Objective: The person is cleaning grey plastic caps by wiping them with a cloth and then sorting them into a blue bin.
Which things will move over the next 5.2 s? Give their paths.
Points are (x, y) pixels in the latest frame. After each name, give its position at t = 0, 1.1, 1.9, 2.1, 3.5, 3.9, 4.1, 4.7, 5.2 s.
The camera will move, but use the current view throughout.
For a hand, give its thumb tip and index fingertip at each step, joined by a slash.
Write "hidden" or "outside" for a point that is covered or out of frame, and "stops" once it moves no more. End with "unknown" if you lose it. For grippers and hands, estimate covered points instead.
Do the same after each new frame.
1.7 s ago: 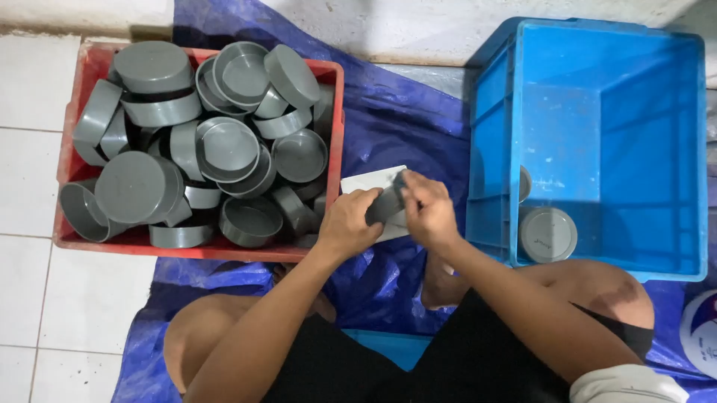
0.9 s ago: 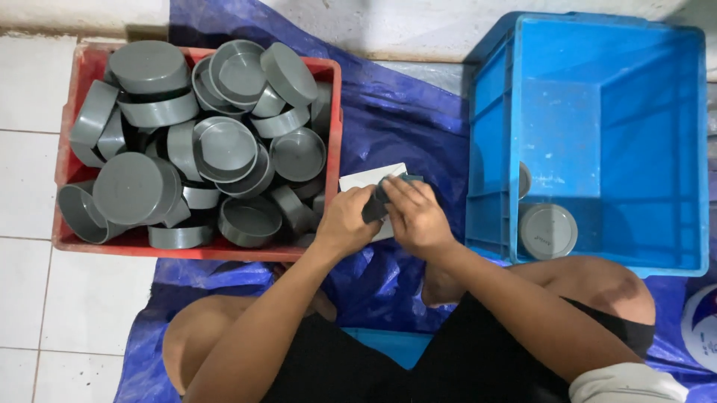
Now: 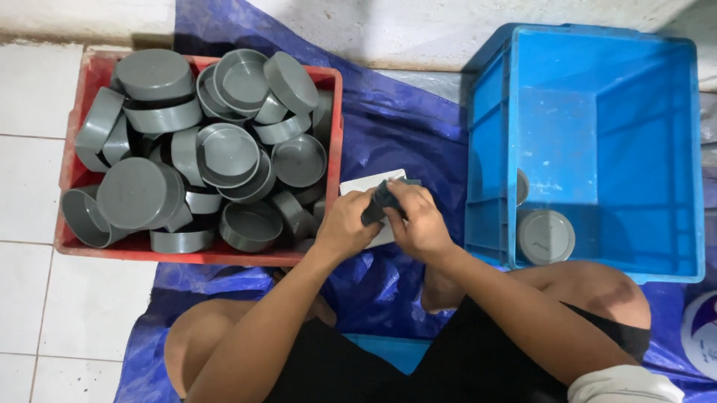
right hand: (384, 207)/(385, 185) (398, 190)/(400, 174) (396, 188)/(398, 175) (379, 214)/(379, 191) (400, 193)/(400, 175) (383, 206)/(382, 185) (400, 189)/(401, 172) (390, 205)/(381, 188) (399, 200)/(389, 186)

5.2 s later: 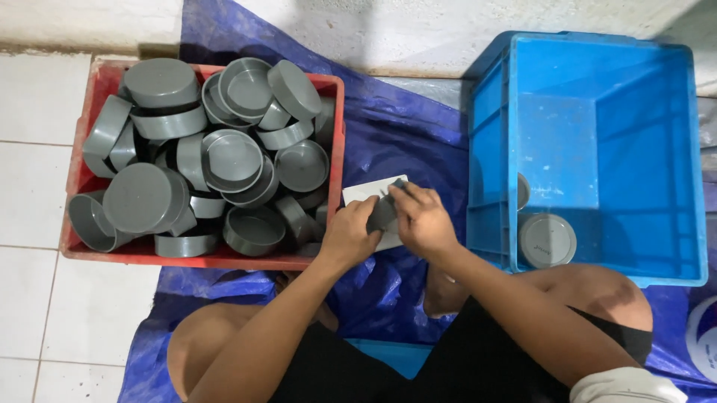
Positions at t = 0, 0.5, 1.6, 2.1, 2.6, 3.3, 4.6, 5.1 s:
left hand: (378, 231)/(376, 198) (380, 226)/(373, 198) (381, 228)/(377, 196) (384, 225)/(379, 200) (378, 229)/(379, 200) (379, 228)/(380, 202) (379, 224)/(378, 190) (382, 217)/(383, 189)
right hand: (401, 204)/(391, 190) (393, 206)/(391, 187) (395, 209)/(385, 191) (391, 213)/(381, 196) (408, 197)/(401, 181) (392, 210)/(382, 193) (415, 192)/(407, 176) (414, 192)/(408, 174)

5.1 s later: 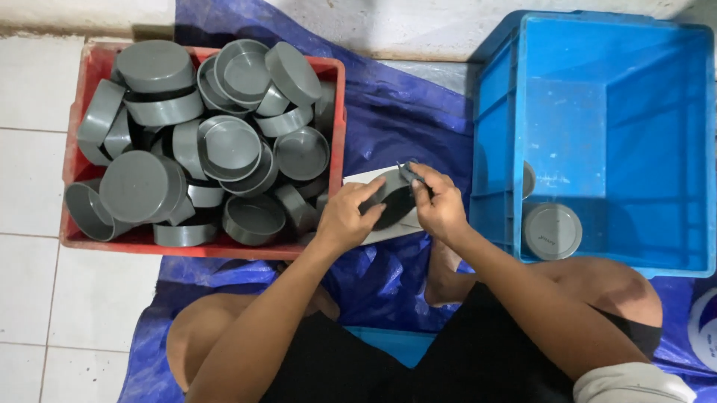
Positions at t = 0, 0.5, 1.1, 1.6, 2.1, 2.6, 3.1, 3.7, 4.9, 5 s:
grey plastic cap: (388, 200) (389, 209) (392, 225) (387, 223) (387, 223) (385, 215) (383, 221) (383, 223) (386, 219) (385, 216)
dark teal cloth: (411, 177) (415, 182) (383, 186) (387, 189) (387, 189) (398, 183) (401, 190) (390, 186) (391, 184) (398, 185)
left hand: (383, 207)/(384, 179) (374, 202)/(375, 179) (377, 202)/(374, 198) (365, 206)/(372, 192) (365, 202)/(373, 190) (362, 199)/(369, 183) (366, 194)/(376, 186) (369, 194)/(378, 190) (365, 194)/(370, 191) (361, 195)/(365, 187)
right hand: (416, 182)/(410, 164) (411, 189)/(411, 175) (386, 198)/(378, 194) (392, 200)/(384, 194) (392, 204)/(383, 191) (400, 201)/(395, 187) (403, 208)/(401, 198) (399, 208)/(387, 190) (402, 201)/(389, 187) (403, 205)/(395, 188)

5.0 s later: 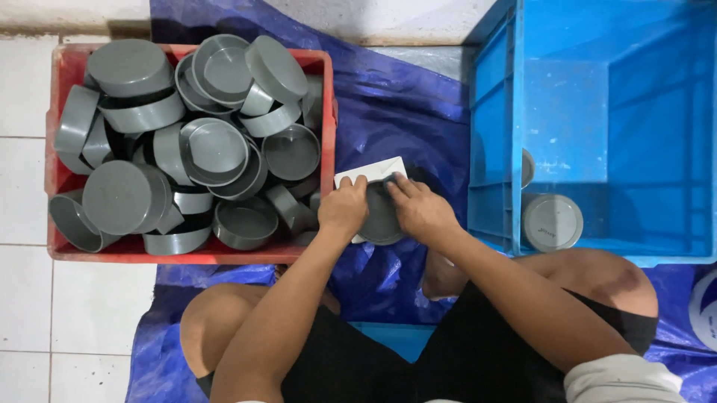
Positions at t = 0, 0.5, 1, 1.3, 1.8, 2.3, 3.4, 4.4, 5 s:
left hand: (355, 193)/(359, 184) (359, 189)/(368, 176) (364, 184)/(360, 185) (361, 184)/(362, 181) (365, 185)/(374, 174) (358, 180)/(363, 175) (357, 181)/(357, 184) (356, 187)/(359, 178) (360, 184)/(362, 182)

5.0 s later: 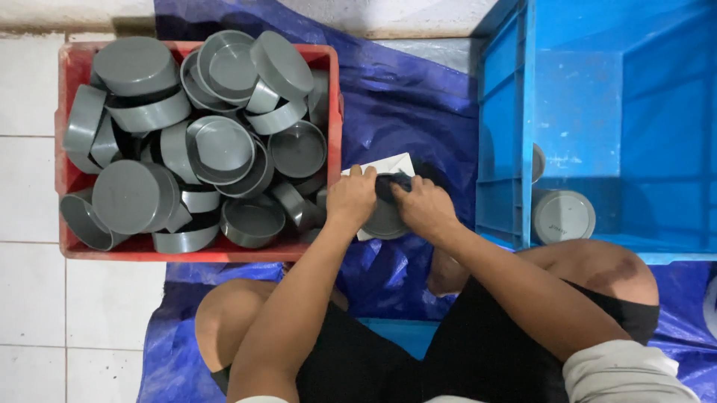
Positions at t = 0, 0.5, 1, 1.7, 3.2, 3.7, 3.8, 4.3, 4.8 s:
dark teal cloth: (393, 185) (392, 187) (391, 184) (392, 185) (376, 187) (375, 185) (370, 193) (379, 183) (382, 205)
left hand: (366, 182)/(369, 179) (363, 183)/(370, 177) (360, 178)/(369, 164) (359, 170)/(366, 158) (353, 199)/(356, 176) (358, 211)/(355, 174) stops
right hand: (401, 200)/(394, 189) (399, 200)/(394, 190) (399, 199)/(395, 185) (399, 200)/(397, 190) (382, 214)/(376, 192) (384, 206)/(367, 189) (380, 206)/(360, 194) (385, 198)/(375, 189) (373, 240)/(382, 218)

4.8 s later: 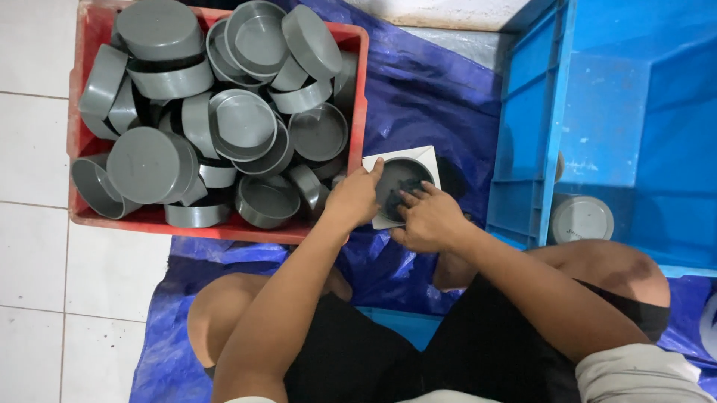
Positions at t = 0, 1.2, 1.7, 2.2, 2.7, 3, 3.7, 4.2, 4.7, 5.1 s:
dark teal cloth: (402, 197) (404, 182) (406, 184) (409, 185) (415, 186) (411, 176) (414, 177) (405, 193) (413, 183) (406, 176)
left hand: (378, 207)/(380, 162) (378, 215)/(390, 176) (383, 224)/(398, 160) (387, 196)/(395, 161) (391, 227)/(405, 155) (386, 222)/(398, 155) (388, 224)/(404, 157) (388, 206)/(386, 159) (393, 215)/(401, 150) (387, 222)/(395, 155)
right hand: (391, 232)/(400, 210) (365, 231)/(395, 181) (377, 252)/(378, 202) (383, 241)/(397, 192) (383, 233)/(411, 192) (378, 233)/(398, 172) (380, 239)/(398, 177) (384, 253)/(393, 199) (389, 236)/(411, 184) (388, 237)/(383, 181)

